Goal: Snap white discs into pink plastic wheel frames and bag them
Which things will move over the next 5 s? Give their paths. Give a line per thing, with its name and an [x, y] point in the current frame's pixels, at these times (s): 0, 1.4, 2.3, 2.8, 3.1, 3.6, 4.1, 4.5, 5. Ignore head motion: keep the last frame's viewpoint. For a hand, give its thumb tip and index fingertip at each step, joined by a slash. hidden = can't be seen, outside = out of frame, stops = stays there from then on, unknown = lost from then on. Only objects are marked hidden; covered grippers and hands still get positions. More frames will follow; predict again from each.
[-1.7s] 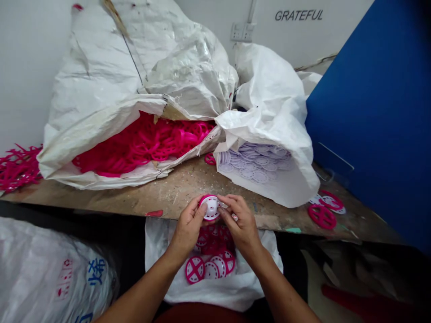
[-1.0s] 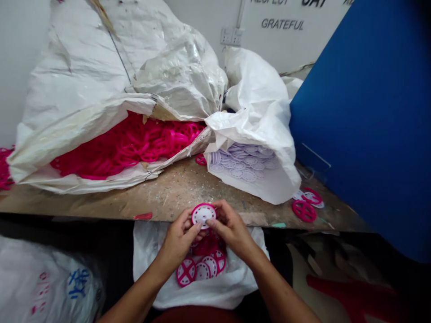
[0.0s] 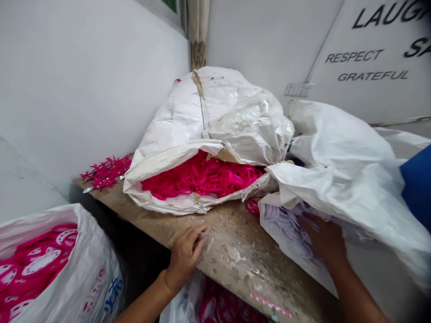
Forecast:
pink wheel frame: hidden [190, 232] [191, 225] [229, 267] [249, 282] [256, 300] outside hidden hidden
white perforated disc: hidden hidden [280, 260] [276, 255] [258, 284] [258, 306] outside hidden hidden
pink wheel frame: hidden [233, 243] [233, 243] [233, 243] [233, 243] [233, 243] [233, 243] [235, 243] [246, 270]
white perforated disc: hidden [278, 276] [278, 276] [278, 276] [278, 276] [278, 276] [278, 276] [271, 268] [277, 290]
left hand: [204, 236]/[207, 224] [199, 248]/[208, 234] [195, 230]/[189, 212] [232, 273]/[221, 250] [248, 282]/[242, 264] [255, 303]/[254, 278] outside/[253, 303] [235, 253]/[237, 253] [240, 266]/[240, 260]

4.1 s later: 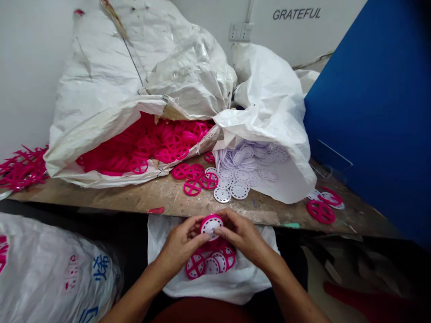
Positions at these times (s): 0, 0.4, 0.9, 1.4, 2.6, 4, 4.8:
pink wheel frame: [192, 188] [193, 186] [200, 198] [213, 211] hidden hidden hidden
white perforated disc: [222, 194] [220, 192] [215, 198] [214, 215] hidden hidden hidden
pink wheel frame: [209, 180] [209, 180] [209, 180] [209, 180] [207, 178] [215, 218] hidden
white perforated disc: hidden hidden hidden hidden [245, 182] [215, 219] hidden
pink wheel frame: hidden hidden hidden hidden hidden [195, 171] [202, 183]
left hand: [208, 229]/[208, 216] [194, 193]/[196, 193] [194, 198]/[196, 195] [208, 212]/[212, 202] [206, 187]/[209, 186] [214, 224]/[214, 214] [200, 192]/[202, 193]
right hand: [218, 224]/[216, 215] [218, 199]/[218, 191] [226, 204]/[217, 201] [220, 208]/[214, 203] [249, 187]/[245, 184] [221, 225]/[218, 214] [243, 184]/[239, 184]

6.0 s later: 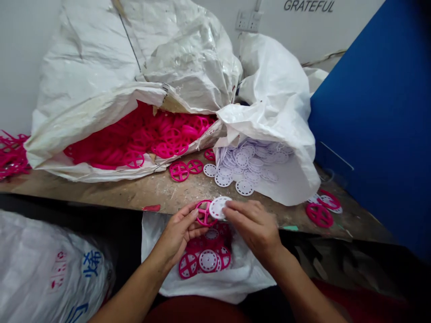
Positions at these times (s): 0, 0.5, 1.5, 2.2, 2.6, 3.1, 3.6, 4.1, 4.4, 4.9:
pink wheel frame: [205, 213] [213, 220] [220, 248] hidden hidden hidden hidden hidden hidden hidden
white perforated disc: [220, 208] [214, 224] [220, 248] hidden hidden hidden hidden hidden hidden hidden
pink wheel frame: [178, 171] [178, 171] [178, 171] [199, 188] [209, 206] [212, 219] hidden hidden hidden hidden
white perforated disc: [244, 187] [244, 187] [244, 187] [231, 189] [210, 210] [212, 221] hidden hidden hidden hidden
pink wheel frame: hidden hidden hidden [177, 168] [177, 168] [177, 168] [177, 168] [185, 176] [184, 194] [199, 205]
white perforated disc: hidden hidden hidden hidden hidden hidden hidden [222, 169] [220, 169] [210, 199]
left hand: [201, 211]/[202, 203] [208, 222]/[213, 208] [211, 245]/[217, 229] [193, 190]/[193, 191] [206, 205]/[209, 200] [212, 226]/[211, 214] [181, 189]/[185, 184] [182, 184]/[183, 184] [180, 198]/[178, 197] [192, 207]/[190, 202]
right hand: [234, 214]/[225, 210] [222, 214]/[212, 208] [229, 219]/[225, 215] [244, 188]/[244, 179] [221, 204]/[214, 200] [218, 221]/[214, 211] [228, 175]/[227, 172] [221, 170]/[225, 164] [213, 171]/[217, 167] [220, 198]/[217, 189]

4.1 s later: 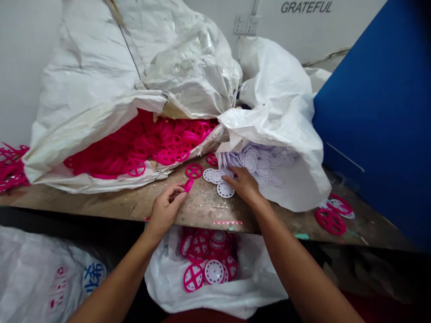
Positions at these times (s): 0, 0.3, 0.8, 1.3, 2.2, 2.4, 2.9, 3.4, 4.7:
pink wheel frame: [188, 185] [188, 204] [204, 216] [211, 230] [219, 252] hidden hidden hidden hidden
white perforated disc: [226, 175] [223, 174] [215, 209] [212, 235] [221, 254] hidden hidden hidden hidden
pink wheel frame: [194, 170] [194, 170] [194, 170] [194, 170] [194, 170] [194, 170] [195, 174] [205, 197] [224, 230]
white perforated disc: [226, 189] [226, 189] [226, 189] [226, 189] [226, 189] [228, 193] [232, 192] [230, 213] [228, 236]
left hand: [185, 192]/[186, 193] [183, 209]/[181, 207] [196, 218]/[194, 212] [208, 232]/[210, 220] [209, 242]/[211, 224] [194, 187]/[198, 184] [194, 178]/[197, 173] [202, 196]/[203, 193] [220, 234]/[219, 220]
right hand: [224, 176]/[228, 169] [217, 177]/[221, 172] [225, 208]/[222, 198] [221, 225]/[215, 221] [232, 209]/[229, 202] [228, 198]/[231, 186] [239, 191]/[240, 194] [231, 208]/[232, 203] [227, 231]/[224, 218]

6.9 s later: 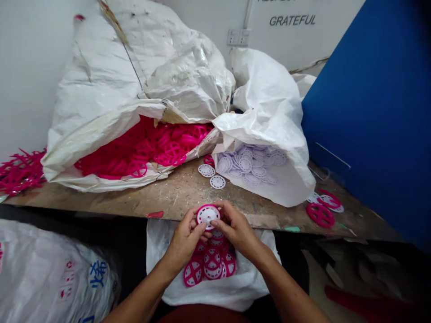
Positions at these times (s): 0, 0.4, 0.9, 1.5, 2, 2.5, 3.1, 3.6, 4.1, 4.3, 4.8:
pink wheel frame: hidden [132, 172] [141, 174] [208, 209] [212, 214] [207, 228] hidden hidden hidden hidden hidden
white perforated disc: [218, 181] [214, 181] [217, 192] [218, 203] [213, 219] [207, 230] hidden hidden hidden hidden hidden
pink wheel frame: hidden hidden hidden hidden hidden hidden [177, 159] [191, 193] [203, 223] [198, 218] [201, 215]
white perforated disc: hidden hidden hidden [221, 183] [221, 183] [221, 183] [220, 183] [225, 185] [227, 186] [225, 186] [216, 203]
left hand: [209, 222]/[207, 211] [139, 178]/[143, 171] [142, 178]/[147, 173] [206, 211]/[205, 199] [207, 214]/[211, 205] [208, 234]/[211, 224] [177, 164]/[180, 161] [189, 199]/[188, 198] [203, 220]/[204, 211] [196, 217]/[195, 208] [200, 220]/[197, 205]
right hand: [215, 220]/[212, 208] [217, 183]/[216, 175] [217, 190]/[218, 186] [222, 202]/[222, 202] [219, 211]/[215, 209] [213, 227]/[210, 217] [219, 188]/[217, 176] [220, 187]/[219, 179] [220, 207]/[217, 201] [227, 191]/[220, 180] [222, 198]/[221, 193]

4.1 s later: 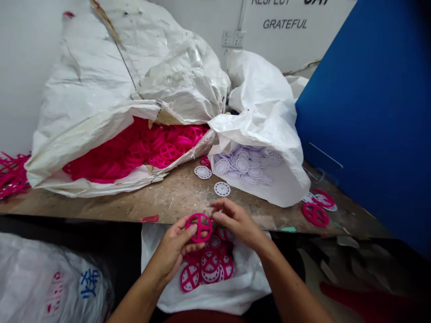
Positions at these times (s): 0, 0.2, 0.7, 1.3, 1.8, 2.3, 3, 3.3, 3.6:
white perforated disc: [222, 188] [221, 189] [212, 206] [205, 230] [199, 232] hidden hidden hidden hidden
white perforated disc: hidden hidden hidden hidden hidden hidden [208, 186] [213, 194] [216, 191]
white perforated disc: [203, 171] [203, 171] [203, 171] [203, 171] [203, 171] [200, 170] [203, 182] stops
left hand: [199, 224]/[200, 215] [192, 222]/[191, 211] [196, 225]/[193, 208] [200, 225]/[203, 212] [200, 238]/[201, 223] [168, 157]/[170, 151] [164, 167]/[168, 160] [161, 163]/[164, 163] unknown
right hand: [216, 210]/[213, 204] [222, 193]/[215, 182] [218, 201]/[217, 196] [213, 217]/[209, 216] [205, 224]/[203, 216] [201, 177]/[197, 164] [210, 190]/[208, 182] [217, 193]/[219, 190] [222, 192]/[225, 186]

